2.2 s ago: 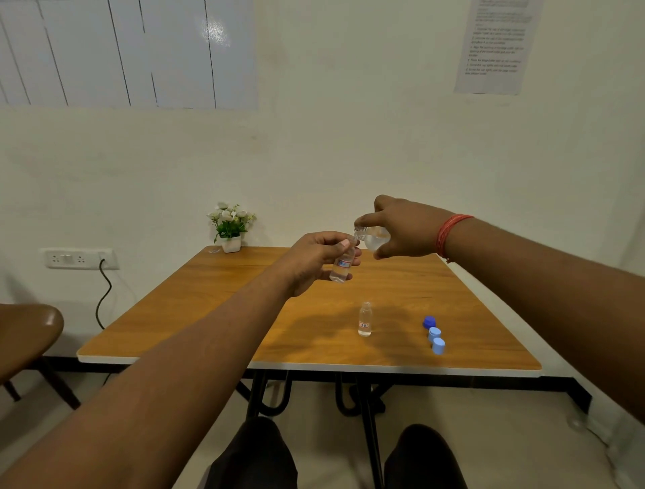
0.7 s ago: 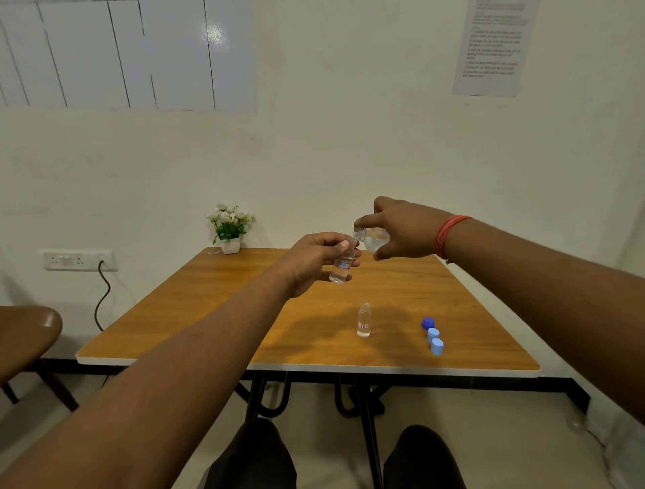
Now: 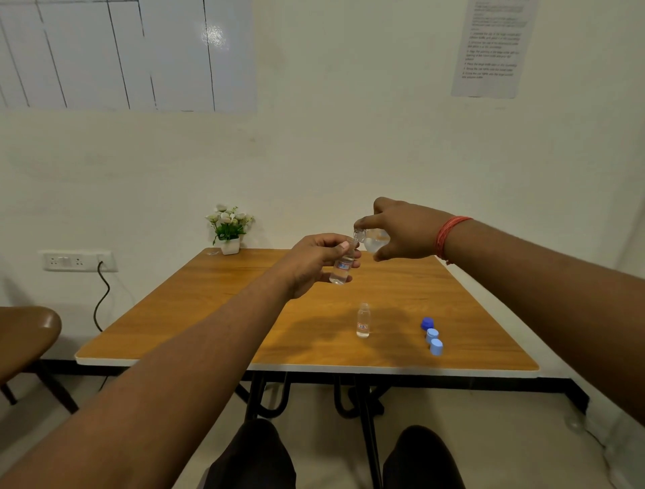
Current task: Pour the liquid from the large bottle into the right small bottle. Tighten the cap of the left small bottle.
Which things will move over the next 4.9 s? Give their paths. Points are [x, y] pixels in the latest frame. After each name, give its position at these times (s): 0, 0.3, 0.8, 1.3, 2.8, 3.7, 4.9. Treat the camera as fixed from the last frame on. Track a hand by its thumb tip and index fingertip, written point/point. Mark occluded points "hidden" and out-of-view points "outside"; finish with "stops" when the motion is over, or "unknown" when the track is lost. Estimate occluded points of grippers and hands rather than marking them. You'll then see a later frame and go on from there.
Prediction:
large clear bottle with blue label: [385, 241] [385, 241] [385, 242] [381, 251] [345, 281] stops
small clear bottle: [343, 266] [343, 266] [342, 267] [342, 271] [327, 319] stops
left hand: [344, 248]/[355, 248] [344, 248]/[356, 247] [344, 249]/[355, 249] [342, 253]/[353, 251] [324, 308]/[335, 304] [312, 298]/[322, 297] [327, 309]/[327, 296]
right hand: [369, 253]/[350, 218] [369, 254]/[351, 218] [370, 254]/[351, 219] [363, 261]/[352, 226] [343, 271]/[339, 254] [364, 268]/[368, 257] [415, 318]/[433, 315]

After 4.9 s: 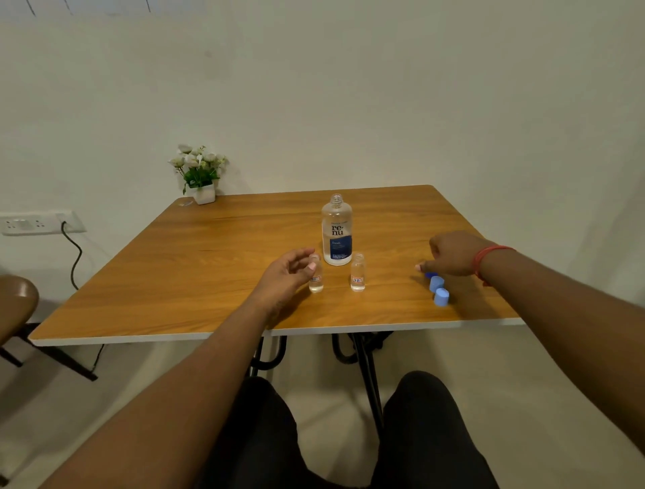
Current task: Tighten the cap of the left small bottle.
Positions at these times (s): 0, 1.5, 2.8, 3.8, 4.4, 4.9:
small clear bottle: [315, 275] [324, 232] [327, 203] [328, 203] [332, 208] [336, 208]
small light blue cap: [436, 283] [331, 184] [319, 170] [321, 168] [327, 176] [330, 175]
left hand: [314, 265]/[314, 248] [319, 210]/[329, 203] [323, 180]/[330, 164] [326, 180]/[333, 170] [329, 185]/[338, 176] [333, 185]/[341, 177]
right hand: [417, 266]/[438, 261] [332, 167]/[321, 167] [312, 156]/[315, 149] [308, 142]/[322, 137] [315, 154]/[320, 152] [326, 155]/[322, 155]

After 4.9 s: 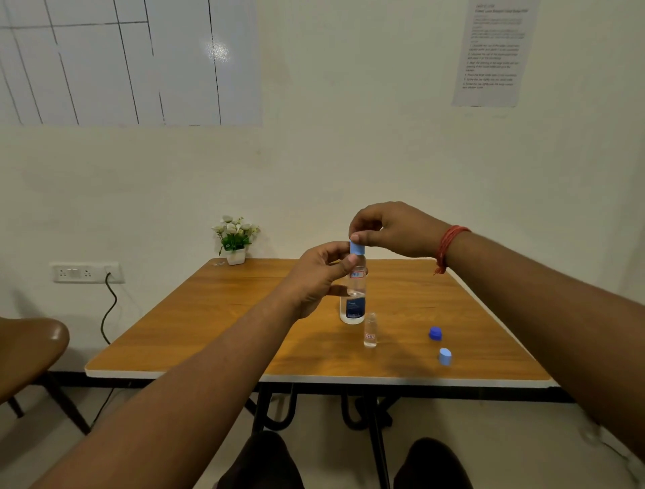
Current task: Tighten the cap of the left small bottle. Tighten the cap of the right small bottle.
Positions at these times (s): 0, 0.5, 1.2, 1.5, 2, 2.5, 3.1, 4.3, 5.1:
small clear bottle: [357, 271] [358, 271] [358, 277] [358, 278] [348, 292] [329, 326] [328, 332] stops
small light blue cap: [357, 247] [359, 246] [361, 251] [360, 252] [346, 268] [330, 307] [327, 314] stops
left hand: [357, 254]/[361, 248] [359, 253]/[364, 245] [361, 261]/[366, 255] [360, 261]/[365, 254] [349, 276]/[353, 269] [331, 317]/[336, 312] [327, 327]/[331, 317] [367, 332]/[369, 313] [379, 326]/[375, 316]
right hand: [353, 233]/[349, 233] [364, 236]/[348, 233] [362, 244]/[353, 244] [361, 243]/[353, 244] [348, 259]/[337, 256] [333, 303]/[323, 297] [326, 314]/[319, 302] [437, 337]/[433, 332] [439, 355]/[436, 351]

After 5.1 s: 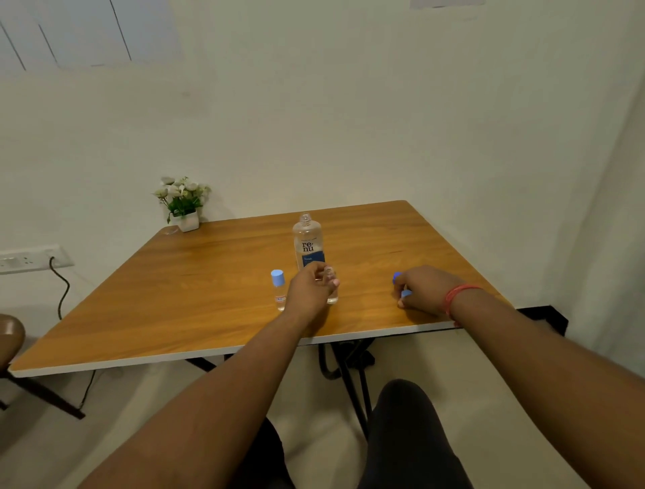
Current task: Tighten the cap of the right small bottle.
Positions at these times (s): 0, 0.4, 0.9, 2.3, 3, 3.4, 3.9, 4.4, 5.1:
small clear bottle: [331, 286] [327, 269] [305, 211] [293, 196] [288, 201] [292, 205] [293, 204] [292, 205] [294, 212]
small light blue cap: [405, 294] [379, 264] [316, 165] [287, 156] [285, 163] [288, 174] [288, 171] [286, 168] [293, 176]
left hand: [336, 280]/[331, 270] [336, 255]/[328, 252] [310, 188]/[313, 189] [295, 168]/[301, 172] [291, 173]/[297, 178] [293, 177]/[299, 182] [292, 176]/[298, 181] [291, 176]/[298, 180] [296, 186]/[297, 189]
right hand: [400, 303]/[398, 298] [374, 271]/[369, 268] [318, 159]/[307, 157] [276, 128]/[269, 135] [284, 143]/[272, 146] [272, 155]/[291, 160] [277, 149]/[280, 157] [288, 152]/[272, 157] [300, 161]/[285, 167]

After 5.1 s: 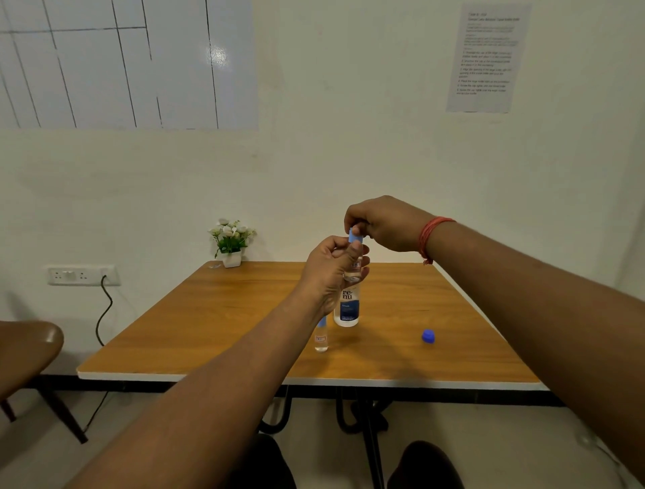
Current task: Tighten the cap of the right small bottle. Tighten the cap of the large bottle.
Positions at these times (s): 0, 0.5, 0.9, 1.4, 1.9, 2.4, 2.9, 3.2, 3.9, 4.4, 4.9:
large clear bottle with blue label: [348, 300] [348, 300] [348, 300] [348, 300] [348, 300] [348, 300] [348, 300] [348, 300] [345, 293] [332, 267] [329, 235]
small clear bottle: [353, 263] [358, 283] [365, 305] [360, 338] stops
small light blue cap: [356, 235] [361, 253] [368, 286] [360, 320] stops
dark blue cap: [428, 336] [428, 336] [428, 336] [428, 336] [428, 336] [428, 336] [418, 319] [382, 273] [356, 256] [346, 229] [339, 183]
left hand: [359, 244]/[358, 245] [363, 257]/[360, 259] [317, 300]/[324, 311] [289, 319]/[292, 329] [291, 318]/[292, 322] [303, 279]/[299, 278] [334, 273]/[330, 265] [344, 273]/[342, 266] [341, 264]/[355, 274] [328, 234]/[346, 245] [313, 190]/[343, 210]
right hand: [364, 224]/[350, 227] [362, 241]/[353, 242] [369, 274]/[359, 276] [360, 315]/[354, 312] [358, 311]/[356, 295] [414, 334]/[417, 322] [419, 335]/[413, 326] [381, 284]/[378, 276] [357, 265]/[354, 259] [345, 235]/[342, 230] [339, 189]/[336, 181]

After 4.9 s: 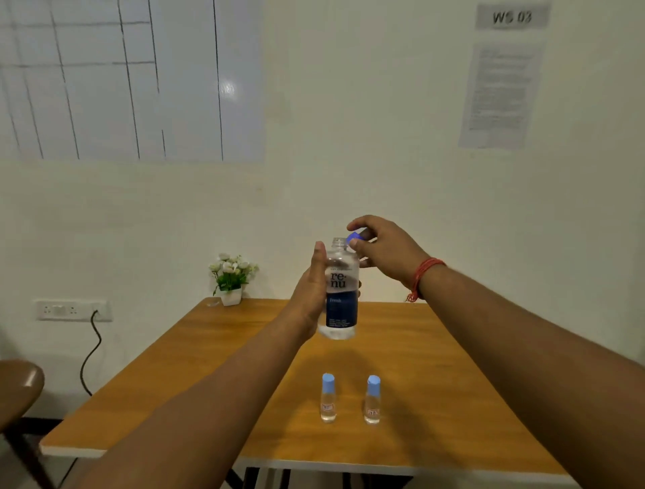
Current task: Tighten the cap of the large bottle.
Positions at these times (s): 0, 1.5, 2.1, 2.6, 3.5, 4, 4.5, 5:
dark blue cap: [355, 239] [343, 218] [348, 216] [345, 225] [347, 218] [350, 227] [348, 220] [349, 231]
left hand: [323, 241]/[356, 261] [322, 222]/[355, 244] [322, 221]/[357, 243] [321, 225]/[359, 248] [322, 222]/[359, 245] [325, 225]/[364, 248] [320, 221]/[360, 245] [322, 230]/[363, 253]
right hand: [352, 238]/[348, 228] [331, 216]/[343, 214] [353, 207]/[338, 207] [335, 206]/[362, 218] [339, 186]/[341, 197] [330, 209]/[357, 213] [349, 199]/[338, 203] [340, 210]/[342, 210]

